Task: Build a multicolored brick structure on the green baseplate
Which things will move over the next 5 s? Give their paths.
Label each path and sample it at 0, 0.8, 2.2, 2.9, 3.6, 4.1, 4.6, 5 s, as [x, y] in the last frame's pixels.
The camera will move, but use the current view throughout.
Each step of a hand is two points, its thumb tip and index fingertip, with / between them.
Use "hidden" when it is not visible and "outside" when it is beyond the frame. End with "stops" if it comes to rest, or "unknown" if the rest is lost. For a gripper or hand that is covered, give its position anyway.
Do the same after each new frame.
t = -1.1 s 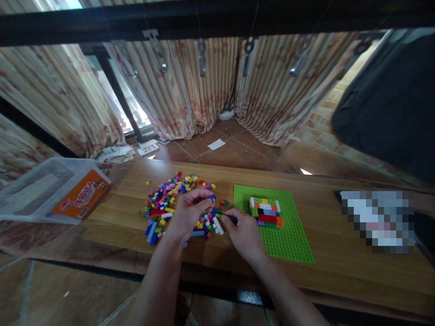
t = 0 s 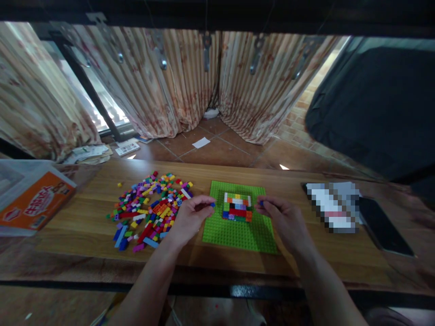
small blue brick: [213, 205] [224, 208] [225, 205] [234, 214] [227, 213] [227, 215] stops
small blue brick: [261, 204] [253, 208] hidden hidden [250, 209] stops
left hand: [215, 209]/[216, 203] [225, 211]/[228, 206] [227, 208]/[229, 201] [235, 210]/[237, 209] [224, 211]/[227, 208] stops
right hand: [260, 201]/[258, 199] [251, 205]/[251, 207] [259, 200]/[259, 202] [241, 214]/[239, 215] [250, 208]/[250, 211] [249, 209]/[251, 211] [248, 208]/[252, 210] [256, 202]/[259, 208]

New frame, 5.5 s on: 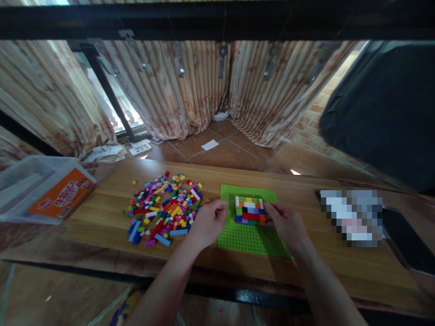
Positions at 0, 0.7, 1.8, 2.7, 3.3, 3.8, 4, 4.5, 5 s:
left hand: [223, 211]/[229, 206] [191, 207]/[199, 200] [204, 198]/[206, 199] [207, 206]/[214, 206] [225, 218]/[228, 216] [234, 219]/[238, 219] [234, 219]/[240, 220] [236, 218]/[243, 220] [235, 217]/[240, 215]
right hand: [262, 204]/[260, 208] [260, 205]/[258, 207] [259, 205]/[257, 205] [263, 204]/[260, 206] [268, 199]/[263, 204] [267, 201]/[262, 204] [266, 202]/[261, 204] [262, 203]/[258, 205] [242, 210]/[260, 196]

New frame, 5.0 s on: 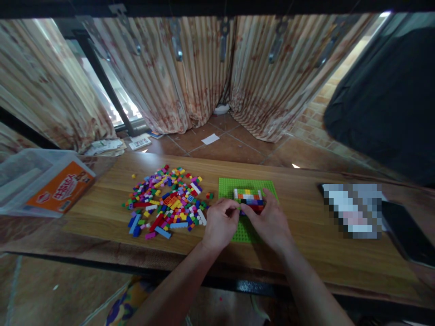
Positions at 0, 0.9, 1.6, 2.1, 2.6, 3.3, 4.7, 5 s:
long white brick: [202, 217] [202, 217] [201, 218] [210, 205] [234, 207] [249, 211] stops
left hand: [236, 210]/[241, 209] [231, 209]/[235, 198] [188, 184]/[187, 179] [204, 195]/[209, 191] [226, 207]/[229, 210] [231, 206]/[230, 197] [241, 207]/[238, 199] [241, 207]/[237, 199]
right hand: [243, 204]/[262, 190] [252, 199]/[269, 189] [206, 225]/[202, 221] [218, 212]/[211, 208] [239, 209]/[234, 206] [259, 211]/[255, 211] [257, 207]/[259, 208] [256, 207]/[258, 208]

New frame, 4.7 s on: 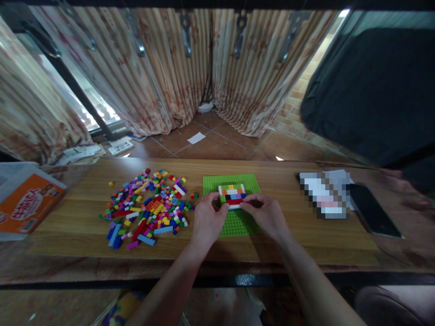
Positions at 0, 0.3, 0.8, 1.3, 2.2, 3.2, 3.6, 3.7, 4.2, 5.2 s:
small white brick: hidden hidden hidden hidden [187, 222] [249, 193] [249, 200] [242, 202] [191, 220] [185, 221]
left hand: [226, 204]/[222, 196] [225, 204]/[221, 197] [212, 202]/[219, 194] [197, 198]/[204, 187] [149, 190]/[153, 187] [196, 200]/[203, 198] [204, 198]/[210, 196] [198, 193]/[203, 190] [154, 183]/[155, 179] [145, 186]/[148, 183]
right hand: [240, 203]/[242, 203] [240, 203]/[242, 204] [248, 194]/[246, 199] [252, 192]/[250, 195] [189, 224]/[182, 222] [248, 195]/[246, 193] [249, 201]/[247, 199] [241, 205]/[239, 202] [191, 221]/[188, 222] [195, 207]/[192, 203]

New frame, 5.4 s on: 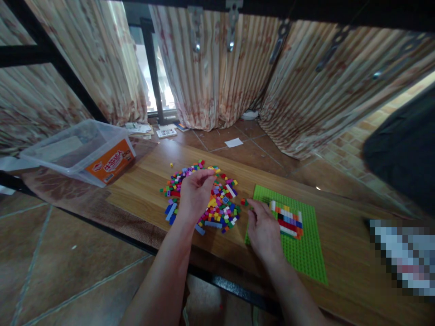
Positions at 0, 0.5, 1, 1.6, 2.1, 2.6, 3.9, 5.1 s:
small dark green brick: [246, 204] [246, 206] [246, 209] [239, 210] [236, 210] [237, 207] [237, 207] hidden
left hand: [216, 177]/[218, 174] [228, 185]/[228, 190] [245, 207]/[243, 215] [232, 203]/[233, 209] [227, 209]/[231, 211] [214, 198]/[222, 198] [223, 212]/[232, 215] [221, 205]/[230, 208]
right hand: [252, 210]/[245, 200] [243, 205]/[240, 191] [242, 211]/[241, 205] [240, 214]/[239, 208] [239, 214]/[237, 207] [251, 210]/[244, 201] [249, 205]/[248, 195] [240, 212]/[233, 211]

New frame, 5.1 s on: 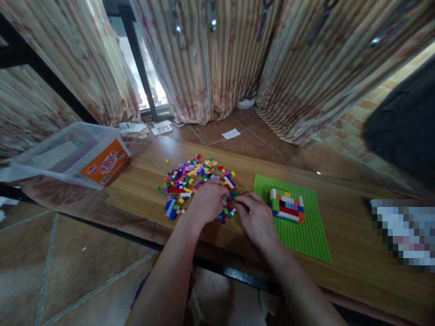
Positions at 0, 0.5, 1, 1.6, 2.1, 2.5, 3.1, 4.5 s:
small orange-red brick: hidden hidden hidden [238, 195] [301, 205] [301, 214] stops
left hand: [219, 197]/[229, 200] [219, 198]/[224, 199] [215, 199]/[225, 199] [219, 198]/[227, 200] [241, 199]/[246, 203] [261, 209]/[269, 200] [267, 211]/[275, 198] [267, 210]/[276, 196]
right hand: [238, 203]/[231, 202] [229, 201]/[225, 199] [229, 202]/[226, 201] [239, 198]/[236, 200] [302, 208]/[293, 203] [307, 219]/[301, 217] [304, 217]/[297, 217] [302, 210]/[303, 217]

